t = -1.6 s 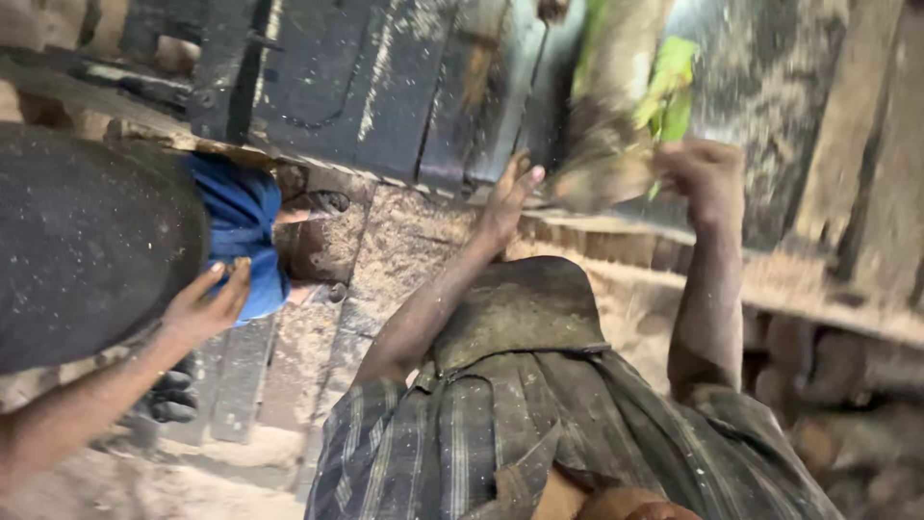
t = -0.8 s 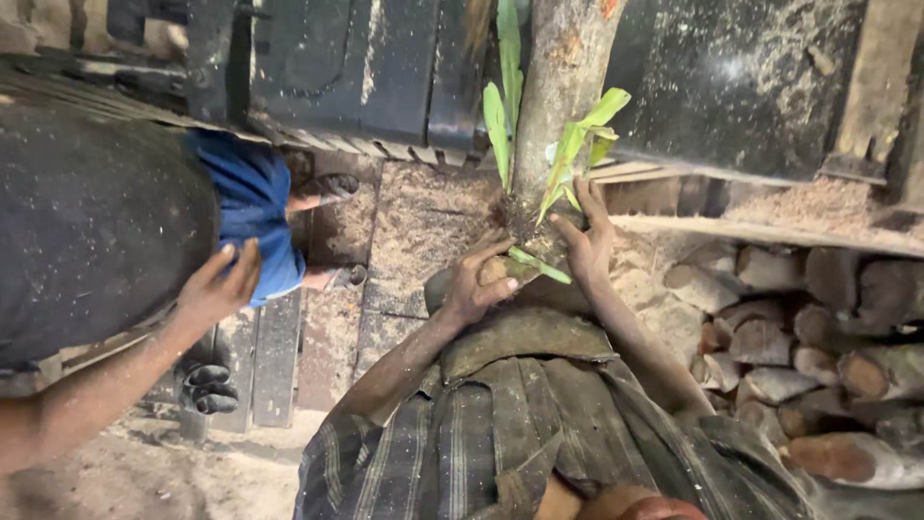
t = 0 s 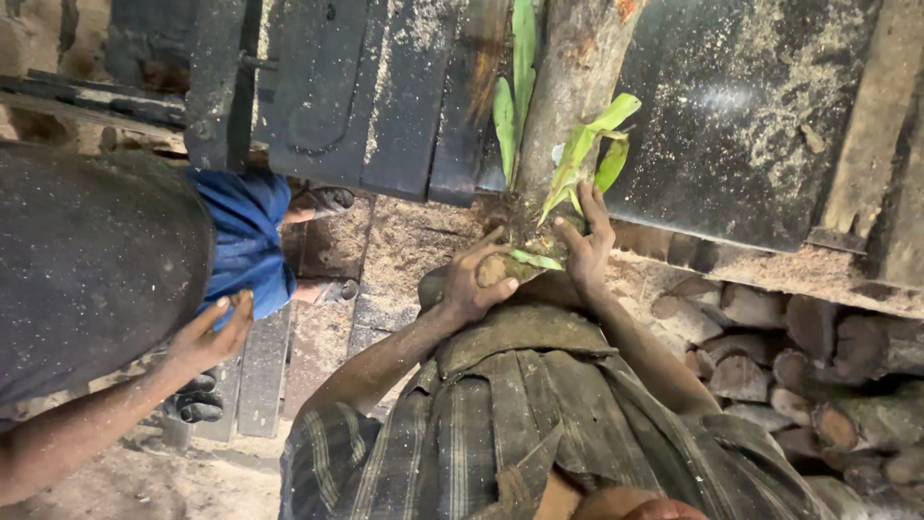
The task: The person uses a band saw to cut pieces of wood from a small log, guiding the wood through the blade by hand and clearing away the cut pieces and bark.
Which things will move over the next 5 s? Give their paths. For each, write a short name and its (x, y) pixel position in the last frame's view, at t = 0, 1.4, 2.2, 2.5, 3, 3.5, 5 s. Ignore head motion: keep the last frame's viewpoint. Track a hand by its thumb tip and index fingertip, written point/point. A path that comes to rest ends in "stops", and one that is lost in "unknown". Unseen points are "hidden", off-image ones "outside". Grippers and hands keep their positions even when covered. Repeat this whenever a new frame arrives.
small log with green leaves: (563, 123) outside outside outside outside (638, 110) outside
left hand: (512, 285)/(507, 248) outside outside outside (428, 33)/(399, 15) (562, 191)/(575, 191) (511, 133)/(498, 77)
right hand: (559, 224)/(583, 185) outside outside outside outside (624, 155)/(652, 141) (527, 56)/(539, 34)

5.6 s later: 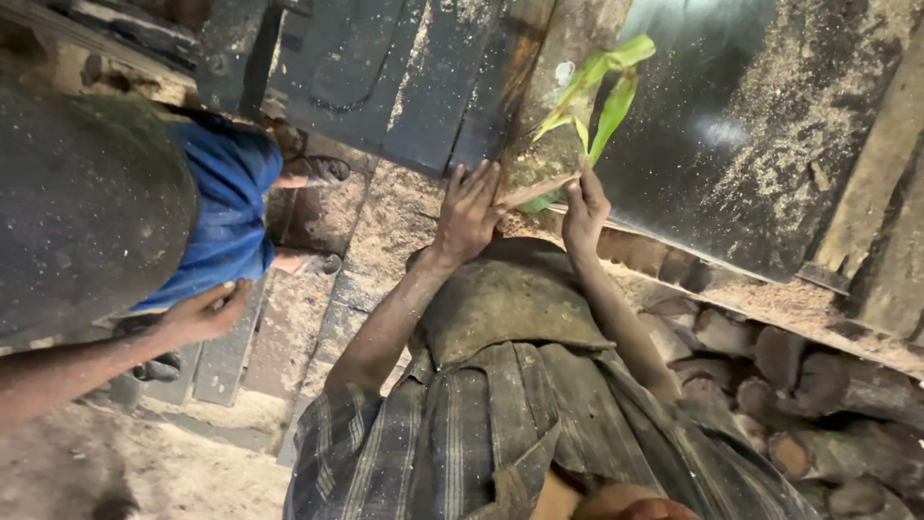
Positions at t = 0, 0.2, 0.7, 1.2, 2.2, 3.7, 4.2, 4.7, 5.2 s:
small log with green leaves: (563, 94) (566, 75) (579, 17) outside hidden hidden hidden hidden hidden
crooked mossy log with rough bark: hidden hidden hidden hidden hidden outside (904, 306) (875, 252) (853, 238)
left hand: (506, 209)/(496, 167) (507, 192)/(498, 154) (527, 110)/(517, 72) outside (586, 279)/(601, 251) outside (795, 380)/(855, 347) (868, 289)/(892, 225) (800, 274)/(828, 204)
right hand: (572, 185)/(582, 161) (574, 170)/(579, 154) (594, 88)/(601, 76) (607, 91)/(620, 92) (902, 484)/(895, 471) outside (899, 331)/(923, 331) (916, 251)/outside (831, 242)/(868, 255)

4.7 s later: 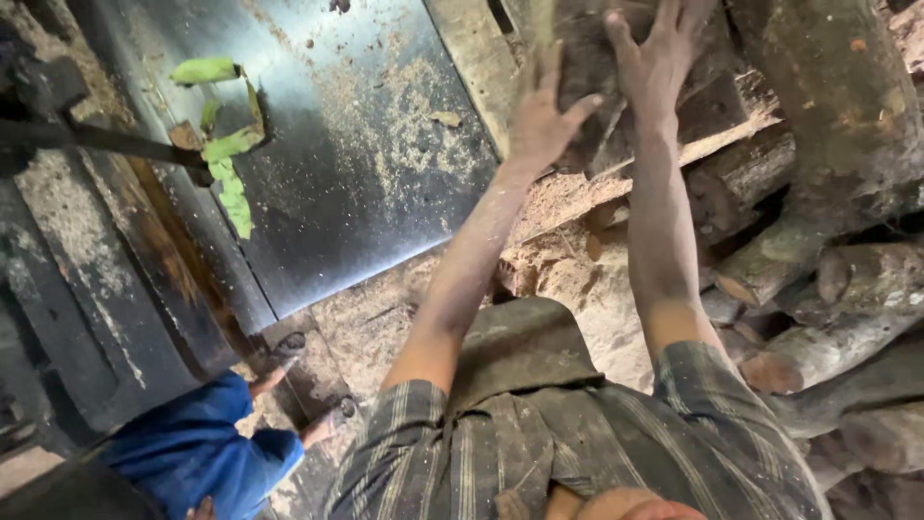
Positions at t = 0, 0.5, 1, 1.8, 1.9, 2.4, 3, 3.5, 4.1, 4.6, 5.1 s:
crooked mossy log with rough bark: (585, 65) (542, 90) (489, 198) (469, 312) (440, 331) (375, 383) (349, 359) (313, 326) (269, 269) (397, 346) (377, 391)
left hand: (606, 103)/(561, 42) (534, 166)/(493, 96) (520, 374)/(458, 318) (513, 456)/(470, 410) (504, 483)/(458, 430) (448, 490)/(396, 443) (429, 465)/(383, 425) (389, 420)/(345, 387) (306, 330)/(300, 310) (421, 410)/(443, 384) (470, 493)/(417, 432)
right hand: (612, 24)/outside (534, 112)/(586, 71) (521, 333)/(556, 270) (534, 388)/(529, 344) (527, 418)/(517, 360) (440, 463)/(440, 389) (416, 446)/(415, 372) (373, 402)/(374, 335) (309, 290)/(309, 250) (447, 468)/(440, 406) (437, 515)/(425, 419)

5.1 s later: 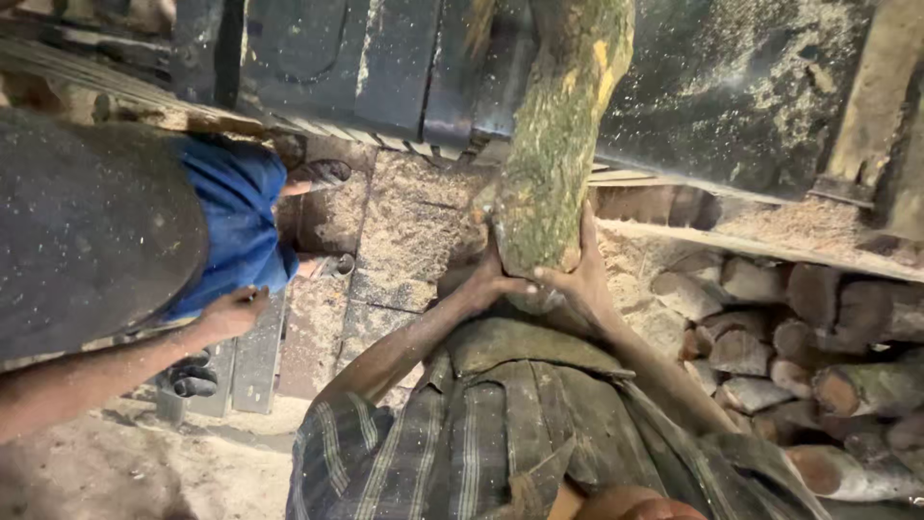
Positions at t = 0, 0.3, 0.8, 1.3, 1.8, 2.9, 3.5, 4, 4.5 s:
crooked mossy log with rough bark: (560, 144) (555, 96) (557, 50) outside outside outside outside outside (593, 87)
left hand: (533, 293)/(512, 218) (532, 256)/(532, 203) (531, 211)/(520, 158) (539, 116)/(529, 86) (546, 10)/outside outside outside outside (532, 187)/(555, 196)
right hand: (534, 276)/(584, 198) (529, 235)/(583, 157) (528, 193)/(585, 119) (541, 88)/(596, 19) outside outside outside outside (565, 211)/(606, 150)

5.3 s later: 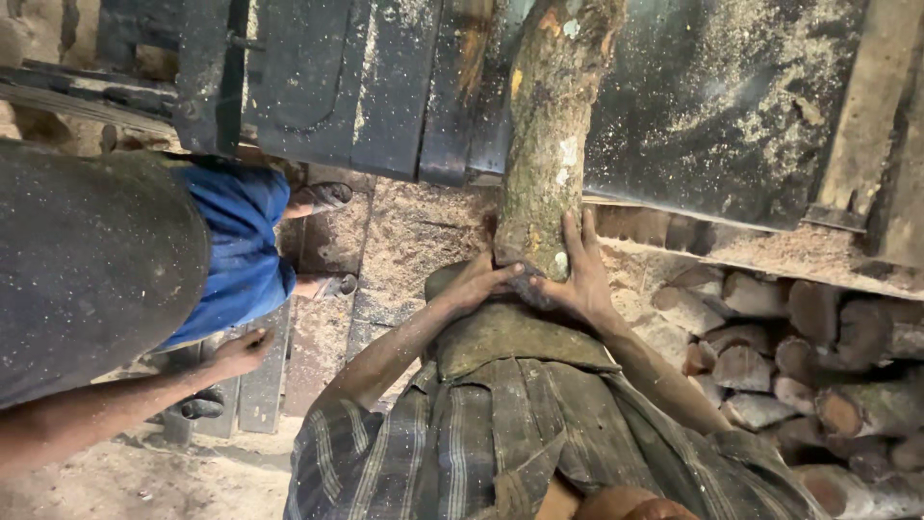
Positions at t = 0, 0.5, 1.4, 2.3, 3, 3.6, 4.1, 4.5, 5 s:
crooked mossy log with rough bark: (552, 137) (543, 72) outside outside outside (643, 29) (545, 117) (529, 81) (535, 45)
left hand: (521, 269)/(528, 262) (513, 206)/(485, 157) (521, 57)/(497, 14) outside (524, 15)/outside (525, 163)/(503, 128) (510, 213)/(514, 222) (508, 177)/(481, 143) (502, 156)/(485, 123)
right hand: (531, 283)/(571, 211) (523, 215)/(564, 146) (529, 66)/outside outside outside outside (510, 163)/(576, 108) (502, 118)/(566, 68) (504, 98)/(564, 48)

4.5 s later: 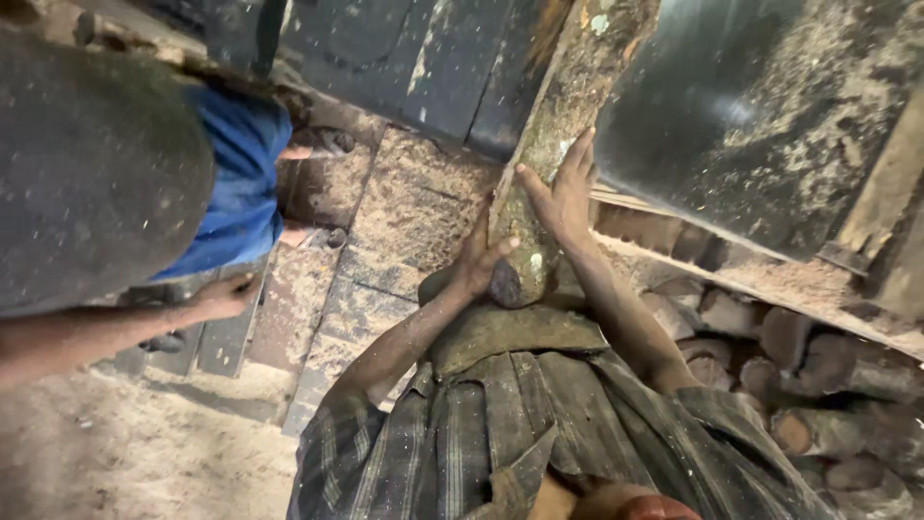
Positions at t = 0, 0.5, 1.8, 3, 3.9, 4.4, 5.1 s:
crooked mossy log with rough bark: (556, 137) (570, 99) outside hidden hidden hidden hidden
thick log with orange spots: hidden hidden hidden hidden (788, 449) (826, 410) (792, 276)
left hand: (516, 241)/(491, 189) (512, 213)/(500, 171) (541, 5)/outside (486, 180)/(471, 133) (617, 280)/(633, 241) (801, 367)/(817, 361) (750, 371)/(769, 336)
right hand: (519, 169)/(598, 129) (525, 147)/(599, 105) (552, 85)/(593, 9) outside outside/(793, 481) (776, 432)/(785, 452) (820, 401)/(807, 384)

